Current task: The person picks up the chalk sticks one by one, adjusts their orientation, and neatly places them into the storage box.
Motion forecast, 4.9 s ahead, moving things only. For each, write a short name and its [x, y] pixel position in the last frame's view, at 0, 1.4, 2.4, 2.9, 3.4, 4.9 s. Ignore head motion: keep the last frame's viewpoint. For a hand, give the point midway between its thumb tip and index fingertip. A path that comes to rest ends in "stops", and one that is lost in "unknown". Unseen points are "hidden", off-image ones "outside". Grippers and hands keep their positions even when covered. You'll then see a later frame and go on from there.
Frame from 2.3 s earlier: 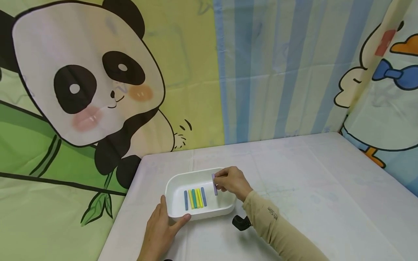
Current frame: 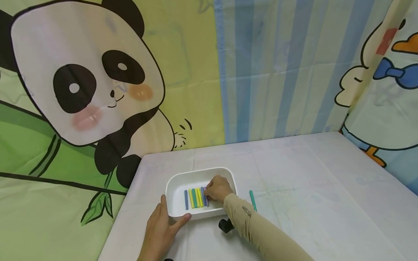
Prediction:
right hand: [204, 195] [206, 192] [241, 186] [250, 191] [254, 195] [251, 195]

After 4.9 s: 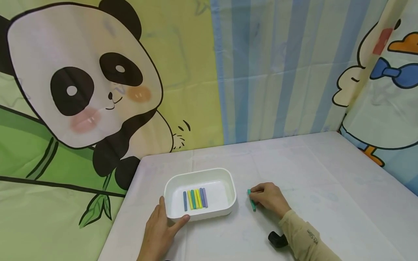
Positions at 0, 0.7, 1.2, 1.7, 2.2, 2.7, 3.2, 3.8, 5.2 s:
green chalk stick: [251, 200] [248, 194] [240, 186] [228, 179] [217, 179] [212, 183] [207, 188] [207, 194] [207, 197]
right hand: [250, 195] [246, 189] [238, 182] [227, 176] [216, 175] [209, 179] [205, 184] [204, 190] [208, 176]

